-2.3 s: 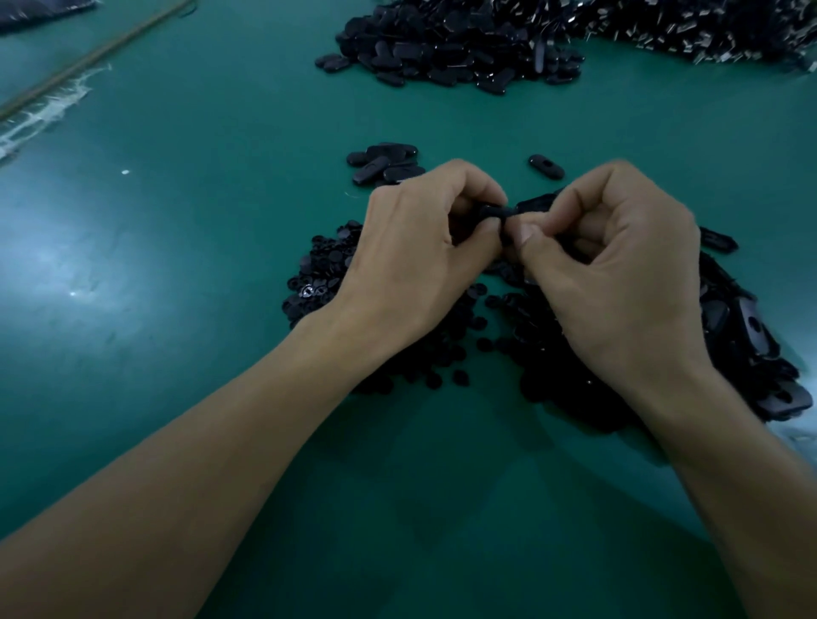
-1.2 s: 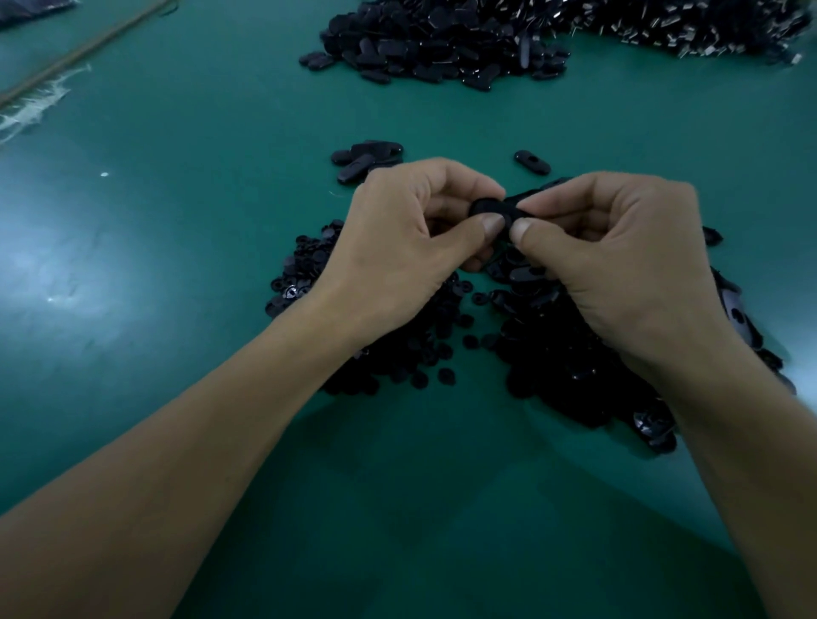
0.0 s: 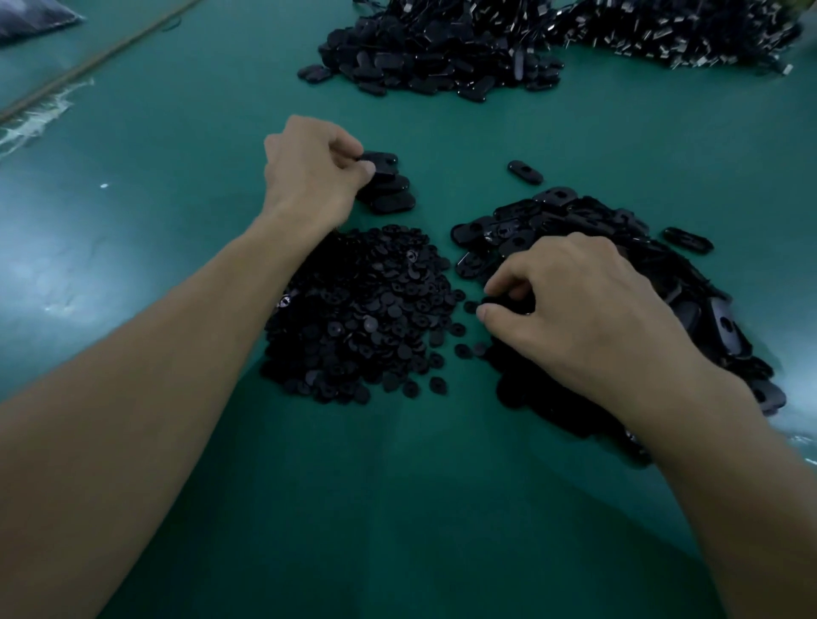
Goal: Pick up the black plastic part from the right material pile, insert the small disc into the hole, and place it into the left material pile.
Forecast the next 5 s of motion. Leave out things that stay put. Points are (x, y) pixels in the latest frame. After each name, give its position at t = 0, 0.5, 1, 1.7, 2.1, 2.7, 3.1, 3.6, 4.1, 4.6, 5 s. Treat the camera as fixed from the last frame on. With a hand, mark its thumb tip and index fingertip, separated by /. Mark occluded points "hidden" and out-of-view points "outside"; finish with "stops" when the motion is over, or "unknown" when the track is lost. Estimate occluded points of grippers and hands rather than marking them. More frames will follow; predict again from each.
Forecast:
black oval plastic part: (508, 304) (524, 233) (504, 212) (486, 222) (439, 210) (453, 206) (473, 214) (484, 221) (489, 224) (487, 231) (481, 233)
small black disc: (457, 329) (457, 329) (457, 329) (457, 329) (450, 323) (479, 264) (485, 233) (491, 226) hidden hidden hidden
left hand: (370, 159)/(358, 147) (456, 202)/(463, 201) (480, 224)/(485, 216) (481, 215)/(491, 207) (430, 192)/(429, 175) (437, 205)/(440, 190) (457, 222)/(461, 201) (465, 232)/(473, 210) (476, 240)/(488, 216) (477, 242)/(499, 216) (475, 241)/(486, 217)
right hand: (479, 293)/(485, 293) (528, 217)/(520, 225) (514, 214)/(519, 195) (497, 230)/(506, 151) (439, 319)/(460, 320) (483, 243)/(481, 263) (497, 228)/(481, 225) (501, 227)/(502, 213) (498, 226)/(509, 209) (497, 237)/(545, 238) (509, 241)/(531, 264)

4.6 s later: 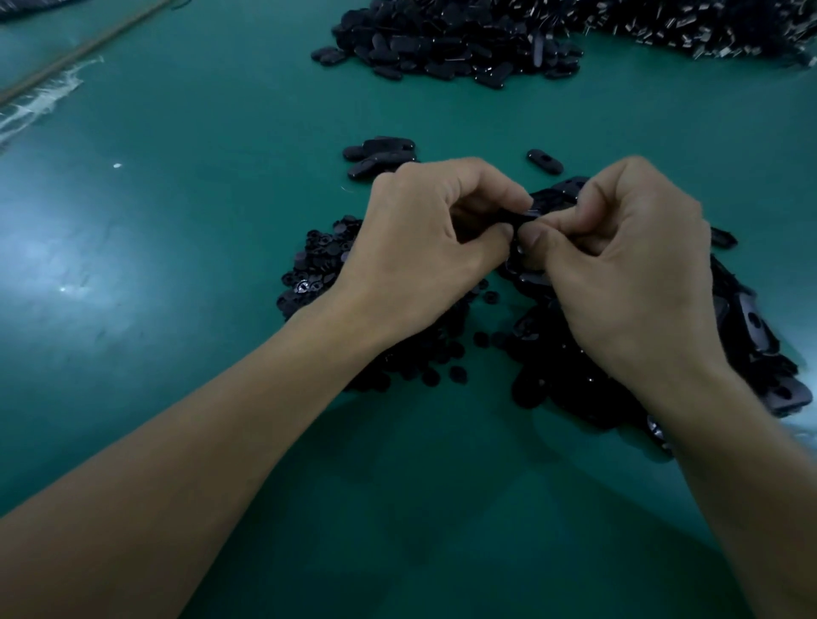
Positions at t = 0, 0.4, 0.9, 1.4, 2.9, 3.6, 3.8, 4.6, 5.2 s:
black oval plastic part: (513, 218) (507, 220) (482, 212) (510, 209) (405, 144) hidden hidden hidden hidden
black oval plastic part: hidden hidden hidden hidden hidden (559, 250) (535, 243) (513, 217) (519, 221)
left hand: (501, 230)/(526, 203) (498, 229)/(511, 205) (491, 217)/(496, 199) (506, 221)/(503, 194) (401, 143)/(407, 122) (463, 159)/(470, 158) (525, 212)/(526, 212) (486, 225)/(497, 196) (489, 221)/(502, 213)
right hand: (523, 225)/(576, 226) (534, 229)/(560, 253) (516, 226)/(518, 214) (520, 213)/(529, 200) (525, 318)/(545, 294) (552, 217)/(545, 200) (529, 241)/(526, 198) (525, 221)/(535, 206) (526, 215)/(535, 207)

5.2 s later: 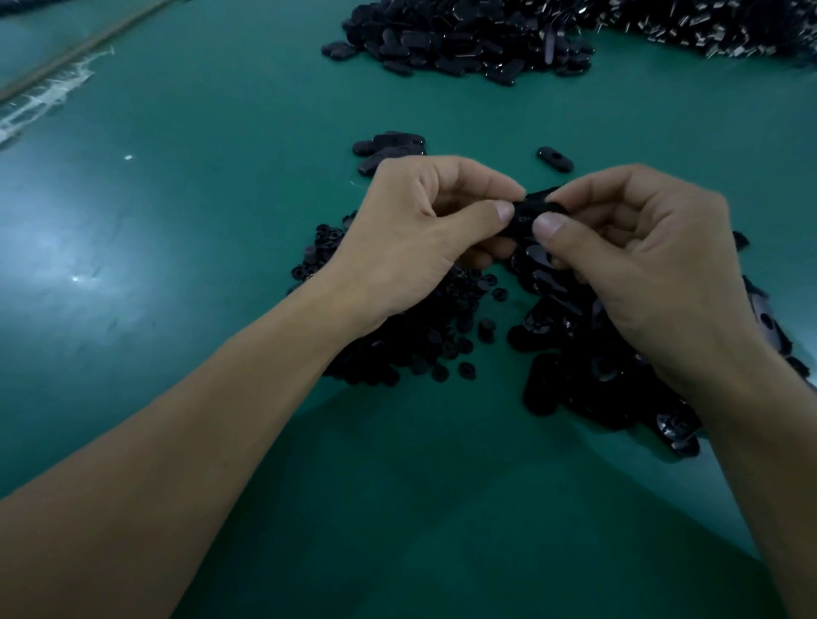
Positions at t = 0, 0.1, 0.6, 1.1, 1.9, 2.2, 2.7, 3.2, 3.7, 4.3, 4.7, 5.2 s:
black oval plastic part: (534, 217) (533, 219) (485, 213) (487, 202) (506, 198) (523, 208) (522, 218) (498, 228) (514, 222) (519, 219) (511, 218) (401, 143)
small black disc: (499, 294) (499, 294) (499, 294) (495, 284) (528, 214) (534, 210) hidden hidden hidden hidden hidden hidden
left hand: (502, 217)/(516, 209) (503, 219)/(511, 213) (495, 170)/(489, 164) (490, 158)/(481, 167) (482, 198)/(496, 181) (507, 215)/(517, 200) (509, 229)/(528, 210) (492, 235)/(508, 215) (516, 240)/(524, 212) (519, 240)/(522, 215) (505, 232)/(512, 216) (389, 146)/(389, 125)
right hand: (540, 212)/(550, 203) (541, 213)/(546, 196) (511, 262)/(508, 250) (497, 262)/(507, 270) (532, 207)/(536, 190) (539, 201)/(544, 189) (537, 220)/(581, 218) (527, 239)/(531, 237) (526, 226)/(536, 210) (530, 226)/(546, 219) (542, 217)/(532, 202) (522, 274)/(536, 258)

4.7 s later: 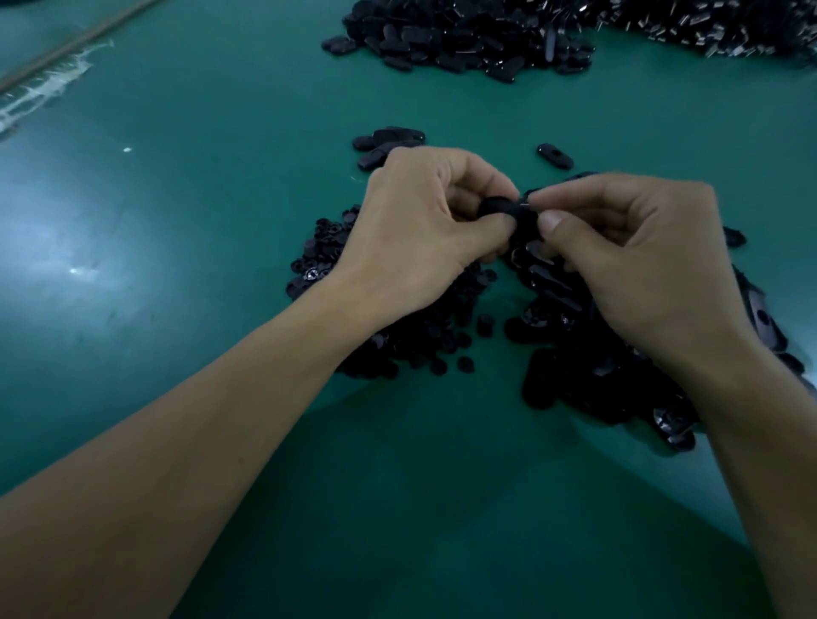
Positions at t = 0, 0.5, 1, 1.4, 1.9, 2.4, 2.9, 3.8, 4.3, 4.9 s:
black oval plastic part: (509, 213) (400, 138) hidden hidden hidden hidden hidden hidden hidden hidden
black oval plastic part: hidden hidden (571, 214) (539, 202) (536, 204) (501, 174) (486, 175) (514, 192) (525, 205) (529, 209)
small black disc: hidden hidden hidden hidden hidden hidden (479, 273) (524, 210) (531, 210) hidden
left hand: (503, 228)/(510, 211) (388, 141)/(388, 120) (452, 146)/(455, 137) (517, 181)/(513, 187) (510, 205)/(510, 211) (476, 170)/(481, 173) (466, 174)/(473, 163) (493, 202)/(503, 173) (501, 221)/(517, 193) (517, 228)/(531, 199)
right hand: (540, 213)/(530, 197) (519, 270)/(533, 254) (568, 186)/(554, 193) (532, 220)/(547, 183) (553, 199)/(541, 183) (495, 267)/(491, 239) (486, 263)/(485, 272) (536, 205)/(532, 194) (549, 194)/(545, 180) (539, 205)/(542, 191)

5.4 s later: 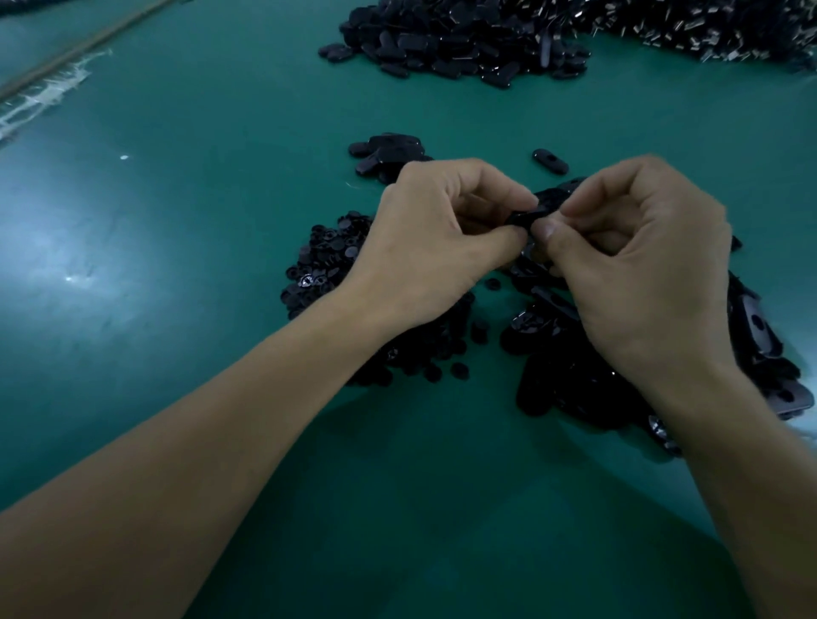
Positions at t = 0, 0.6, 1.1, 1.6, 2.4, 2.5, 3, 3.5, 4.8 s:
black oval plastic part: (527, 218) (510, 211) (523, 214) (521, 217) (459, 151) (430, 144) (411, 141) (403, 143) (403, 143)
black oval plastic part: (555, 304) (555, 304) (555, 304) (555, 304) (566, 260) (567, 255) (573, 230) (540, 226) (532, 191)
left hand: (519, 242)/(530, 214) (508, 227)/(519, 202) (517, 232)/(520, 204) (515, 234)/(519, 209) (443, 153)/(451, 134) (408, 148)/(418, 126) (422, 140)/(432, 114) (530, 197)/(532, 239) (498, 192)/(508, 191)
right hand: (534, 212)/(564, 211) (528, 213)/(532, 189) (525, 222)/(539, 211) (522, 227)/(535, 216) (531, 244)/(524, 233) (516, 271)/(526, 265) (574, 202)/(560, 221) (554, 193)/(539, 196) (536, 203)/(559, 178)

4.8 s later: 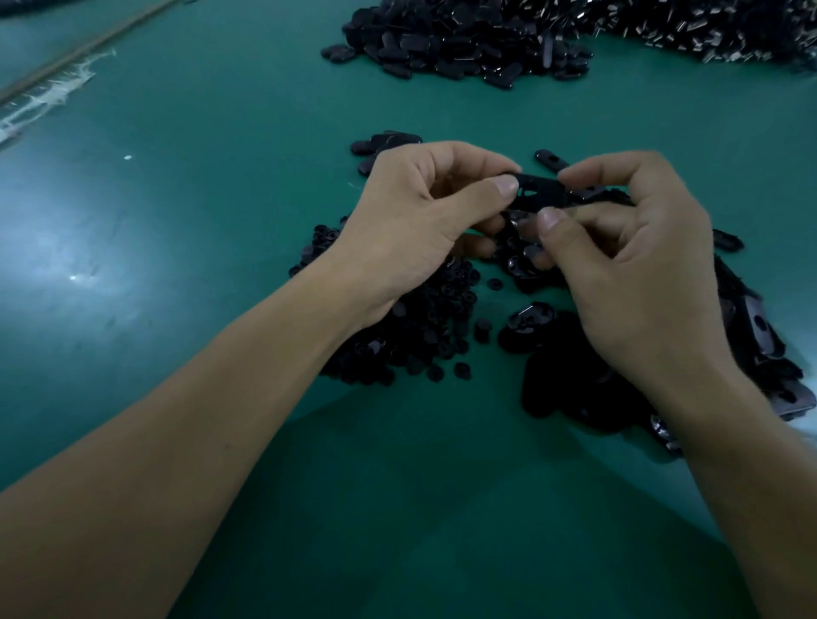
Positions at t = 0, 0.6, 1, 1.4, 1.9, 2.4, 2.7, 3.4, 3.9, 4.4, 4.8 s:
black oval plastic part: (535, 191) (514, 184) (501, 200) (514, 207) (528, 213) (524, 231) (509, 237) (517, 212) (518, 218) (521, 215) (507, 215)
small black disc: (494, 285) (491, 285) (530, 233) (523, 221) hidden hidden hidden hidden hidden hidden hidden
left hand: (500, 193)/(511, 191) (484, 182)/(490, 178) (479, 194)/(488, 184) (493, 214)/(504, 192) (507, 228)/(521, 205) (515, 244)/(532, 223) (509, 248)/(518, 227) (512, 228)/(516, 205) (514, 234)/(519, 214) (518, 230)/(521, 211) (501, 218)/(503, 200)
right hand: (539, 204)/(562, 178) (495, 275)/(496, 271) (537, 226)/(535, 230) (531, 215)/(521, 198) (536, 217)/(572, 194) (531, 238)/(590, 226) (528, 230)/(560, 238) (524, 219)/(530, 203) (524, 224)/(530, 218) (530, 221)/(540, 220) (527, 222)/(520, 208)

